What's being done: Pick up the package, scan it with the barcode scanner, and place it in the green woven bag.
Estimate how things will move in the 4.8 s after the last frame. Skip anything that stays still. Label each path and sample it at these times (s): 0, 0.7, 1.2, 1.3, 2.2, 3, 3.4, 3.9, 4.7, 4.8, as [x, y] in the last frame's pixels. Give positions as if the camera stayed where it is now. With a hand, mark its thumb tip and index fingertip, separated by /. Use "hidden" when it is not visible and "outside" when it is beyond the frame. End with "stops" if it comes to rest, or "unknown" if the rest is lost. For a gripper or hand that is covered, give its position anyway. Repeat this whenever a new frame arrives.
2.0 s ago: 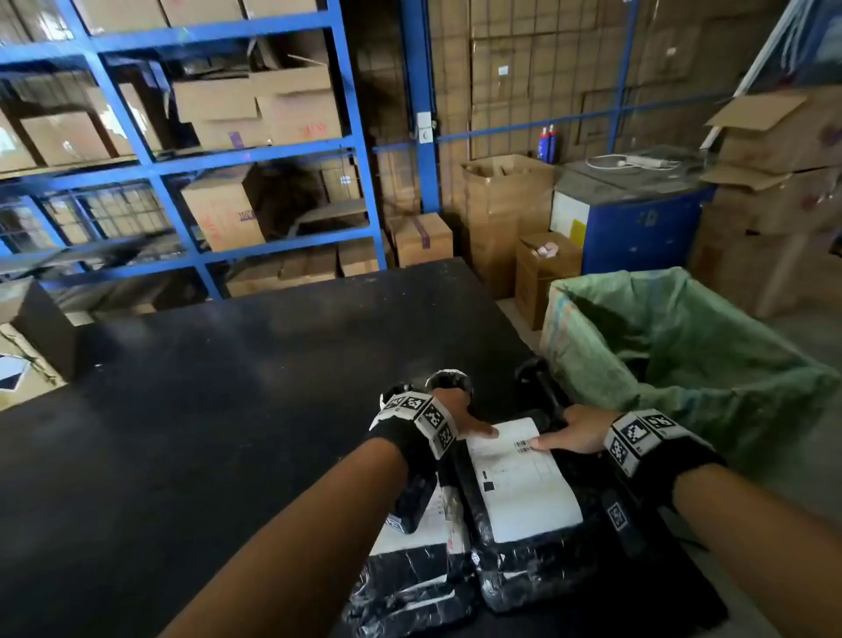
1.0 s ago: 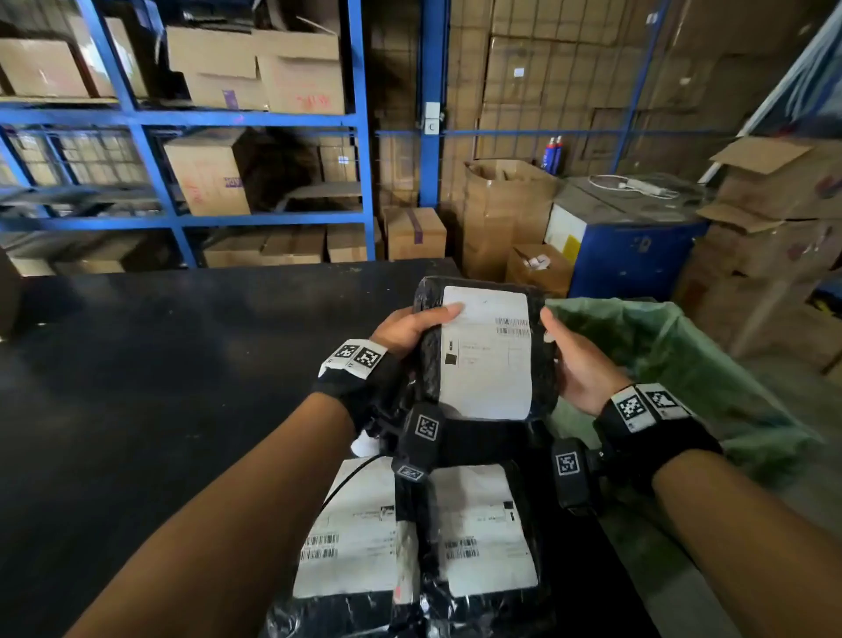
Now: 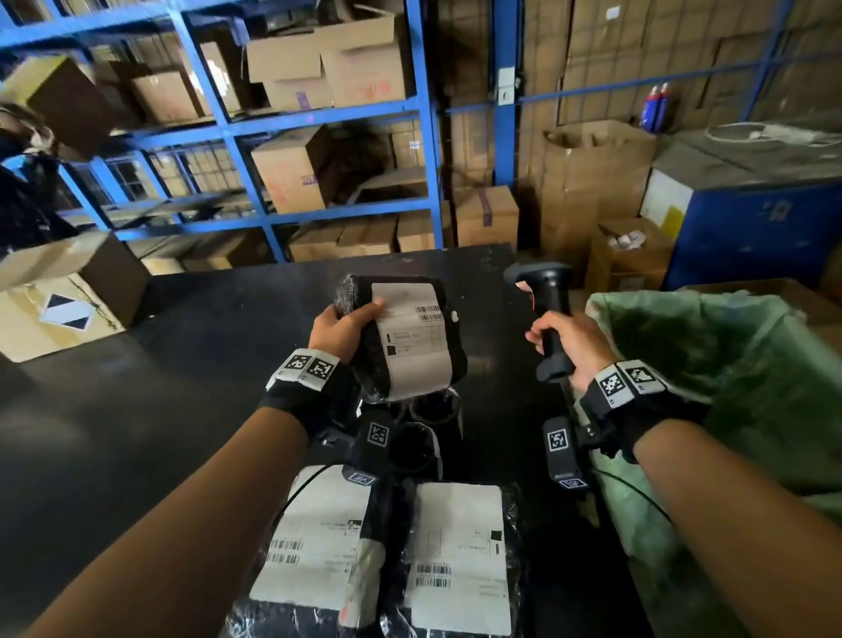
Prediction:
black plastic-wrapped package with white label: [404, 338] [361, 362] [339, 383] [345, 386] [350, 510] [414, 448] [707, 331] [748, 340] [641, 416] [642, 419]
black handheld barcode scanner: [547, 313] [526, 312] [523, 342] [540, 352] [592, 624] hidden hidden hidden hidden hidden
left hand: [386, 303]/[373, 305] [391, 298]/[379, 293] [385, 299]/[372, 296] [381, 303]/[369, 304] [374, 410]/[366, 409] [455, 329]/[450, 333] [638, 324]/[618, 347] [632, 370]/[589, 358] [617, 374]/[592, 371] [614, 377]/[591, 372]
right hand: [535, 325]/[534, 322] [514, 319]/[512, 312] [511, 345]/[514, 345] [523, 357]/[530, 356] outside/[593, 633] [555, 436]/[551, 450] [758, 305]/[755, 299] [725, 325]/[743, 325] [627, 400]/[661, 403] [636, 400]/[669, 403]

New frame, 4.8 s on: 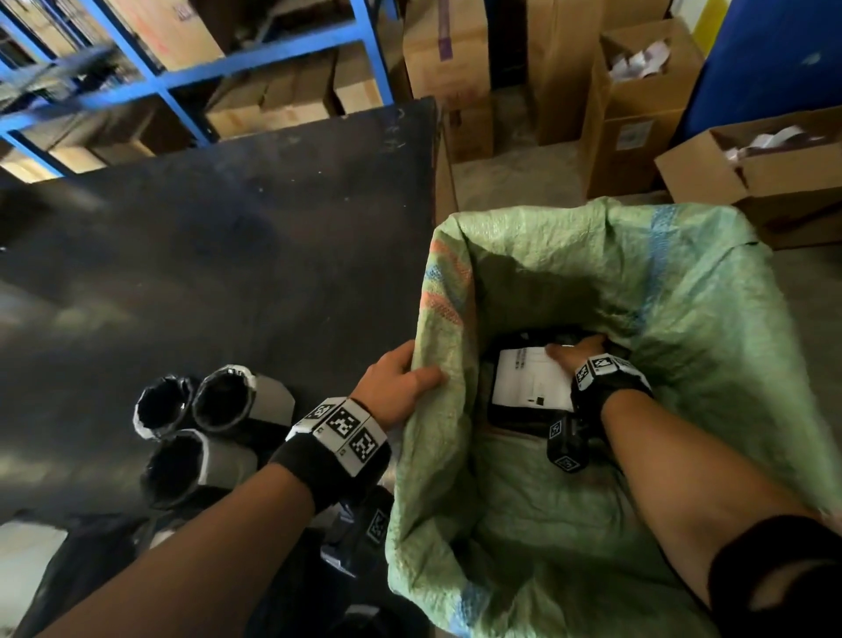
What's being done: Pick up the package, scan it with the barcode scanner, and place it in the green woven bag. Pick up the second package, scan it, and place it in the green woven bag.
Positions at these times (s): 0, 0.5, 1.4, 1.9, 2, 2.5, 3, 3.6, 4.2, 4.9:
black plastic-wrapped package with white label: [537, 381] [536, 415] hidden hidden hidden hidden hidden hidden hidden hidden
left hand: [448, 372]/[440, 347] [456, 363]/[428, 334] outside outside outside outside/[15, 603] outside/[63, 566] outside/[0, 563] outside outside
right hand: [547, 347]/[597, 343] [524, 303]/[553, 291] outside/[67, 594] outside/[47, 607] outside/[36, 600] outside/[151, 596] outside/[403, 629] outside outside outside

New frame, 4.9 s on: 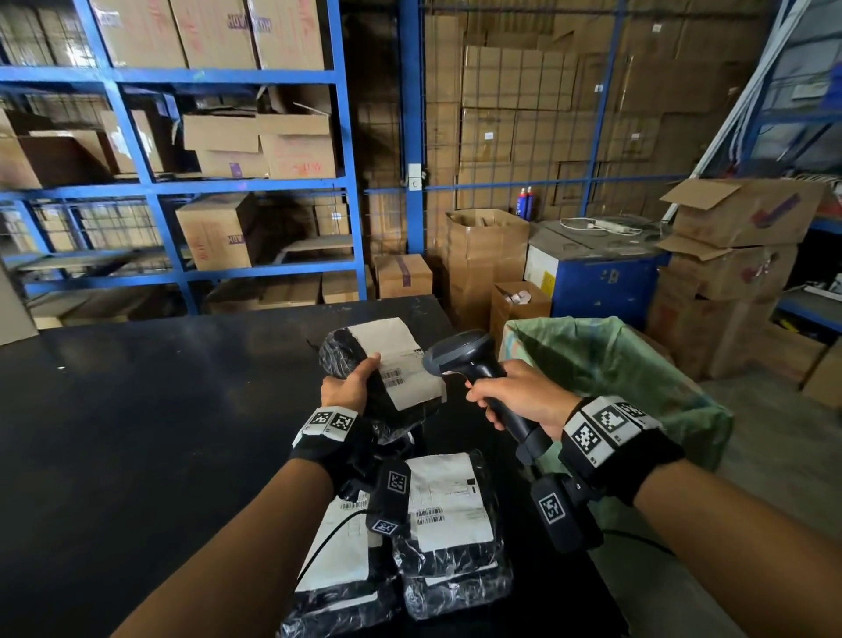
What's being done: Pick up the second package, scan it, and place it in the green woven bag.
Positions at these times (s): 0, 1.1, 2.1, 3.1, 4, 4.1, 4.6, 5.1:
black plastic-wrapped package with white label: [387, 372] [396, 434] [598, 313] [568, 406] [575, 468] [577, 468] [577, 467] [593, 425]
black handheld barcode scanner: [487, 384] [558, 539] hidden [547, 512] stops
left hand: [379, 352]/[358, 377] [378, 413]/[366, 430] [581, 315]/[559, 335] [528, 380]/[516, 378] [529, 378]/[517, 374] [529, 379]/[518, 374] [528, 379]/[516, 375] [540, 368]/[513, 375]
right hand: [468, 395]/[471, 395] [549, 556]/[553, 555] [615, 327]/[608, 323] [558, 403]/[561, 411] [583, 449]/[588, 453] [585, 451]/[589, 455] [567, 446]/[565, 442] [542, 344]/[544, 344]

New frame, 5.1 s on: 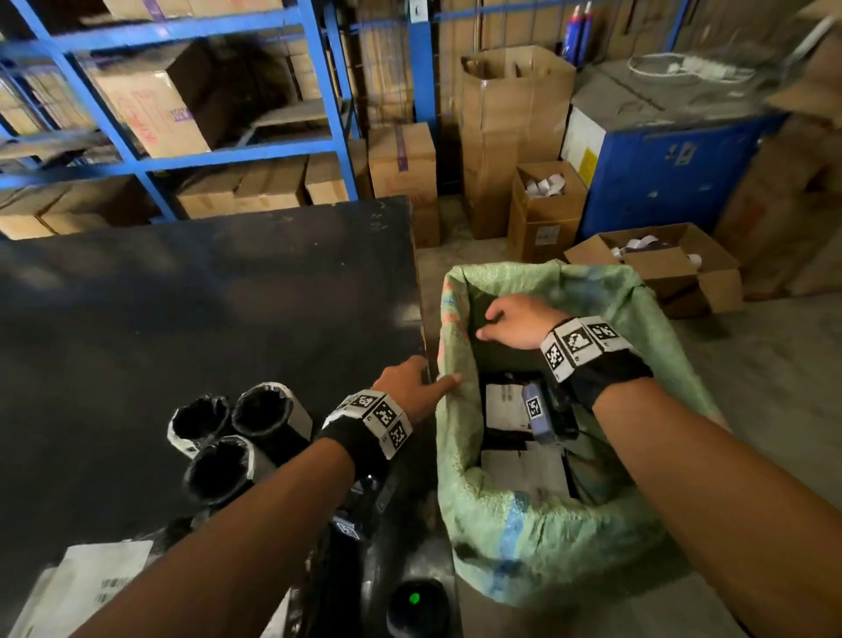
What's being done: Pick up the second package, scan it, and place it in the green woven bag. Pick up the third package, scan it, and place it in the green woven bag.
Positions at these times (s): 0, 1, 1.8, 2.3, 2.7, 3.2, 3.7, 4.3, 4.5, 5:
black plastic-wrapped package with white label: hidden [229, 622] [104, 576] [158, 557] [109, 525] [50, 422] [46, 414] [107, 499] [132, 545] [138, 564]
black handheld barcode scanner: [418, 609] hidden hidden outside [354, 509] [113, 404] [105, 424] [395, 569] [423, 608] [436, 625]
left hand: [459, 374]/[427, 371] [206, 563]/[210, 540] [78, 517]/[198, 449] [143, 497]/[176, 465] [105, 460]/[137, 439] [34, 365]/[81, 356] [31, 355]/[79, 349] [88, 445]/[116, 439] [113, 494]/[143, 482] [135, 506]/[158, 497]
right hand: [474, 330]/[487, 321] [249, 585]/[333, 547] [297, 472]/[343, 472] outside [321, 534]/[315, 563] [28, 488]/[44, 457] [48, 512]/[45, 495] [374, 610]/outside outside outside

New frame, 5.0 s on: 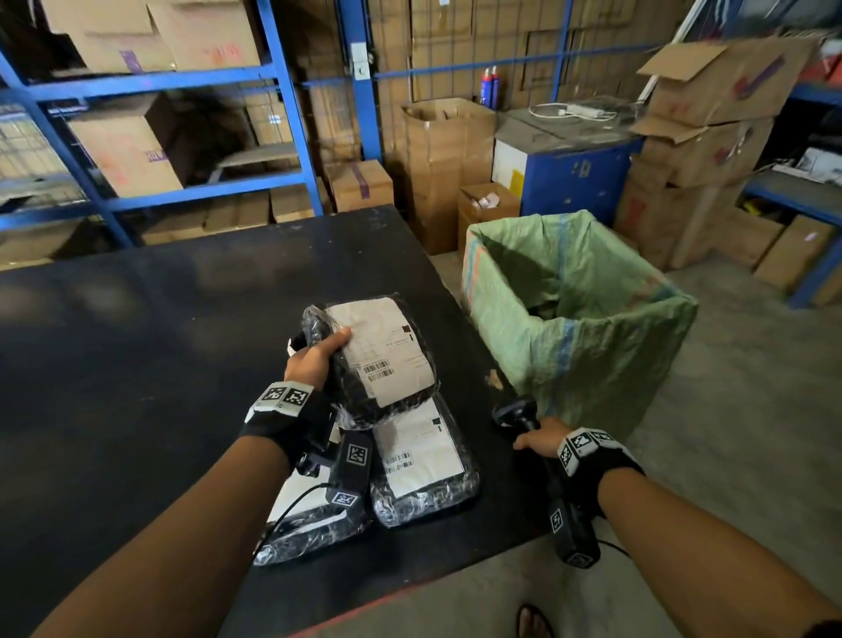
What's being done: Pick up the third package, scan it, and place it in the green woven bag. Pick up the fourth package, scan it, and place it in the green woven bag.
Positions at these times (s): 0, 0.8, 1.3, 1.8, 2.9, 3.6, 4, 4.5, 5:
black plastic-wrapped package with white label: [375, 355] [546, 194] [555, 246] [511, 318] hidden hidden hidden hidden hidden
black plastic-wrapped package with white label: [309, 497] hidden hidden hidden hidden [281, 461] [308, 421] [410, 361] [406, 378]
left hand: [357, 331]/[346, 348] [531, 191]/[519, 222] [508, 269]/[477, 266] [492, 283]/[476, 272] [464, 308]/[437, 324] [280, 448]/[254, 477] [314, 405]/[303, 418] [396, 357]/[391, 347] [387, 371]/[379, 361]
right hand: [514, 444]/[525, 440] [574, 197]/[567, 195] [557, 227]/[562, 236] [519, 303]/[533, 308] [473, 259]/[477, 252] [334, 448]/[355, 443] [358, 428]/[364, 410] [512, 397]/[523, 387] [513, 439]/[512, 434]

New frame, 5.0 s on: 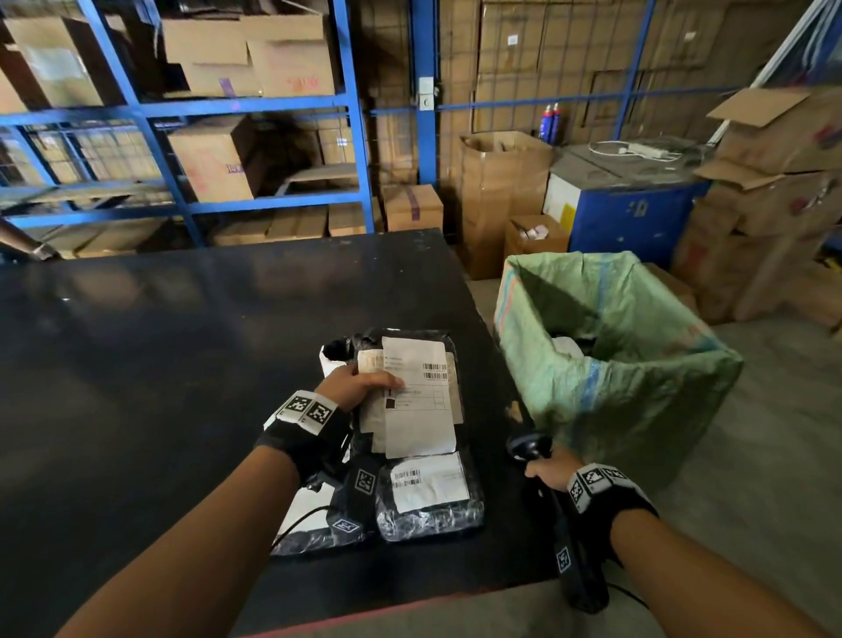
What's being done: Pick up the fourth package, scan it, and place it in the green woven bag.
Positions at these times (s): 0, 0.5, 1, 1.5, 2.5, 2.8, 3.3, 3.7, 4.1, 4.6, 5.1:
black plastic-wrapped package with white label: [410, 395] [398, 359] [405, 311] [409, 312] [404, 326] [395, 352] [382, 389] [397, 371] [510, 278] [615, 259] [565, 357]
black handheld barcode scanner: [542, 468] [523, 266] [507, 267] [512, 285] [511, 311] [539, 399] [545, 472] [541, 480] stops
left hand: [404, 388]/[399, 377] [389, 356]/[381, 347] [399, 306]/[383, 298] [400, 308]/[381, 301] [398, 323]/[381, 316] [388, 346]/[377, 339] [378, 384]/[369, 376] [394, 367]/[389, 358] [506, 279]/[496, 280] [555, 294]/[523, 306] [527, 329]/[512, 323]
right hand: [525, 475]/[525, 469] [501, 279]/[503, 279] [484, 277]/[490, 277] [494, 295]/[489, 291] [494, 322]/[494, 316] [530, 414]/[535, 415] [538, 495]/[540, 498] [526, 443]/[559, 441] [559, 296]/[552, 319] [623, 240]/[625, 246] [553, 335]/[568, 337]

